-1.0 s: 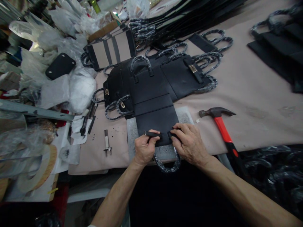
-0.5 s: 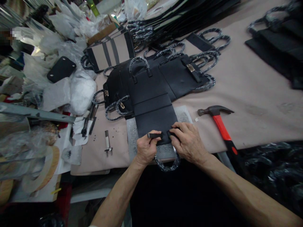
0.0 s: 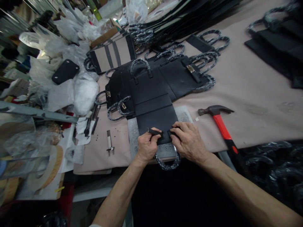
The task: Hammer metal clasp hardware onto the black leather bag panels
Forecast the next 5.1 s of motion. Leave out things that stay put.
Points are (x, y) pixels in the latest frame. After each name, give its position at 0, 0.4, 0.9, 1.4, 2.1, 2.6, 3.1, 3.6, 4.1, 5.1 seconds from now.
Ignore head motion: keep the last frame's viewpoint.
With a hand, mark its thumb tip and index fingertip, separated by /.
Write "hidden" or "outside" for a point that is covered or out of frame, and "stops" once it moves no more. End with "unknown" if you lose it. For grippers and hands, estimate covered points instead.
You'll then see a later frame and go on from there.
flat dark metal blade tool: (154, 132) (152, 133) (151, 136) (150, 135) (152, 138) (154, 137) (156, 137) (159, 134) (153, 137) (153, 137)

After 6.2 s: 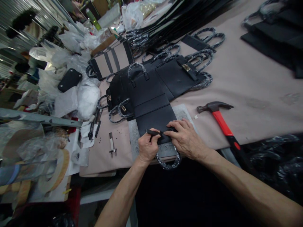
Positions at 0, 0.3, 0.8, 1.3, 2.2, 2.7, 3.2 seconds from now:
red and black claw hammer: (224, 127) (224, 127) (224, 127) (224, 127) (225, 130) (225, 130) (227, 141)
flat dark metal blade tool: (152, 132) (151, 131) (152, 134) (153, 131) (152, 129) (154, 130) (159, 131)
right hand: (173, 136)/(164, 134) (174, 137)/(164, 134) (173, 136)/(164, 134) (173, 137)/(164, 133) (230, 136)/(225, 131) (225, 137)/(231, 131) (215, 136)/(219, 138)

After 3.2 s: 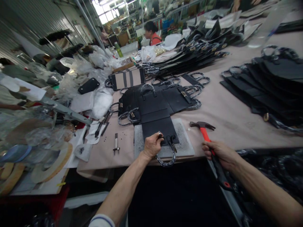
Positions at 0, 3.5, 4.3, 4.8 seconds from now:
red and black claw hammer: (210, 148) (206, 135) stops
flat dark metal blade tool: (160, 135) hidden (122, 136) (122, 136)
right hand: (201, 141)/(204, 143) (164, 144)/(163, 135) (165, 144)/(162, 136) unknown

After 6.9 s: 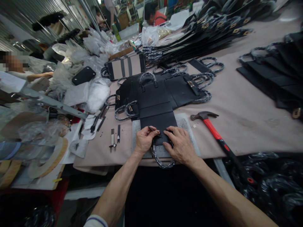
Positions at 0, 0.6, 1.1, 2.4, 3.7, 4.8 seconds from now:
red and black claw hammer: (218, 138) (218, 138) (218, 138) (183, 143) (213, 139) (213, 139)
black leather bag panel with handles: (155, 108) (155, 108) (155, 108) (155, 108) (155, 108) (160, 127)
thin metal punch: (152, 129) (155, 133) (152, 139) (146, 139) hidden hidden
left hand: (157, 131)/(156, 130) (158, 133)/(160, 132) (159, 135)/(162, 135) (160, 135)/(163, 136) (130, 120)/(131, 122) unknown
right hand: (165, 142)/(164, 133) (165, 142)/(164, 133) (213, 139)/(218, 138) (188, 142)/(197, 149) (171, 147)/(171, 131) (204, 186)/(196, 177)

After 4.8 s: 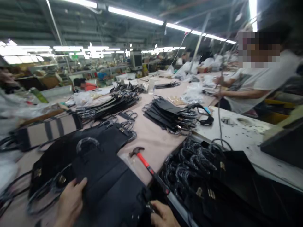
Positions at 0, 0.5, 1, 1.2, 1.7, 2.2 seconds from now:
black leather bag panel with handles: (107, 180) (153, 107) (151, 107) stops
black leather bag panel with gold clasp: (90, 137) (90, 137) (90, 137) (90, 137) (101, 146) (94, 149)
right hand: (152, 213)/(147, 209) (187, 120)/(186, 121) unknown

